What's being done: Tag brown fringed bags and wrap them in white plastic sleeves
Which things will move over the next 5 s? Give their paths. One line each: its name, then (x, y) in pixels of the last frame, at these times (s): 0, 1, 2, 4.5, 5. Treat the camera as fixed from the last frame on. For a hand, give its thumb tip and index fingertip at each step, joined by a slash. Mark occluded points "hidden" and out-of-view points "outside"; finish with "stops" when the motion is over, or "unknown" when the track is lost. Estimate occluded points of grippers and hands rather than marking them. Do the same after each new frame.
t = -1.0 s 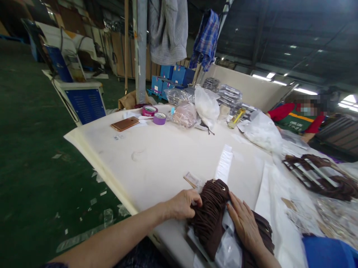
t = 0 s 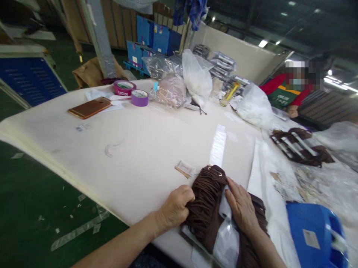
brown fringed bag wrapped in a white sleeve: (224, 220) (232, 220) (236, 229) (299, 157) outside
left hand: (183, 209)/(191, 207) (214, 253)/(240, 233) (263, 218)/(268, 231) unknown
right hand: (227, 192)/(225, 178) outside/(264, 255) outside outside/(338, 176) outside

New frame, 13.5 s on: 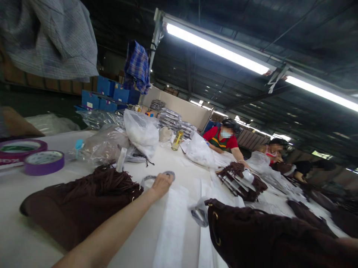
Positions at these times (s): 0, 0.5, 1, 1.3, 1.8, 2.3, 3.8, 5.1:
brown fringed bag with coiled strap: hidden (165, 241) (164, 260) (176, 250) outside outside outside outside
left hand: (174, 184)/(173, 180) (132, 201)/(136, 223) outside/(143, 252) (162, 221)/(160, 212) outside outside outside outside

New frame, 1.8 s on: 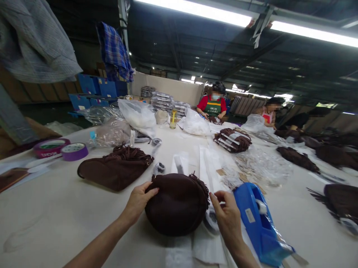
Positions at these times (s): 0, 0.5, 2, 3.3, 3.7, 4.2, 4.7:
left hand: (160, 190)/(161, 186) (157, 192)/(156, 188) (150, 202)/(149, 202) (149, 204)/(145, 200) (148, 202)/(138, 200) (145, 209)/(140, 204) (142, 209)/(144, 203)
right hand: (208, 193)/(210, 197) (211, 227)/(207, 216) (199, 210)/(196, 201) (196, 207)/(199, 205) (197, 207)/(209, 209) (193, 207)/(197, 204) (197, 214)/(202, 209)

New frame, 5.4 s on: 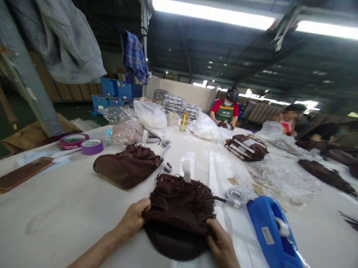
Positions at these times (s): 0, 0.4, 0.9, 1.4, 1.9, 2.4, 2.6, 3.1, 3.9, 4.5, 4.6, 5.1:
left hand: (152, 212)/(143, 213) (148, 213)/(161, 205) (172, 225)/(191, 222) (174, 248)/(184, 237) (162, 223)/(168, 214) (173, 185)/(167, 176) (157, 177)/(152, 174) (183, 219)/(185, 206) (183, 218)/(184, 205) (183, 218)/(184, 205) (183, 218)/(184, 206) (178, 223)/(185, 214)
right hand: (211, 234)/(204, 223) (210, 232)/(200, 224) (210, 234)/(202, 226) (199, 252)/(188, 231) (188, 248)/(180, 234) (186, 248)/(181, 233) (186, 248)/(181, 233) (177, 243)/(173, 221) (208, 205)/(212, 200) (213, 194)/(211, 193) (196, 201)/(192, 194) (197, 248)/(190, 230)

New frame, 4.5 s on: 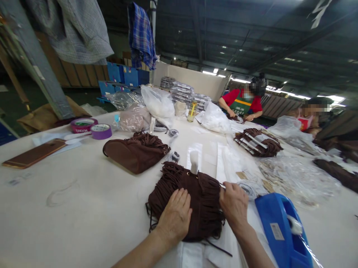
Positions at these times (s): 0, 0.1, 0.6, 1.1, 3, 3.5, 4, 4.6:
brown fringed bag with coiled strap: (189, 203) (188, 201) (188, 200) (188, 201) (196, 185) (194, 196) stops
white plastic sleeve strip: (191, 253) (191, 253) (191, 253) (191, 253) (186, 235) (193, 188) (198, 157) (198, 157)
left hand: (190, 208)/(191, 195) (190, 208)/(191, 196) (185, 212)/(192, 204) (178, 237)/(188, 218) (193, 196)/(197, 189) (188, 223)/(193, 216) (188, 225)/(193, 217) (197, 160)/(197, 163)
right hand: (222, 187)/(219, 186) (205, 193)/(200, 186) (205, 238)/(198, 220) (195, 239)/(191, 222) outside unknown

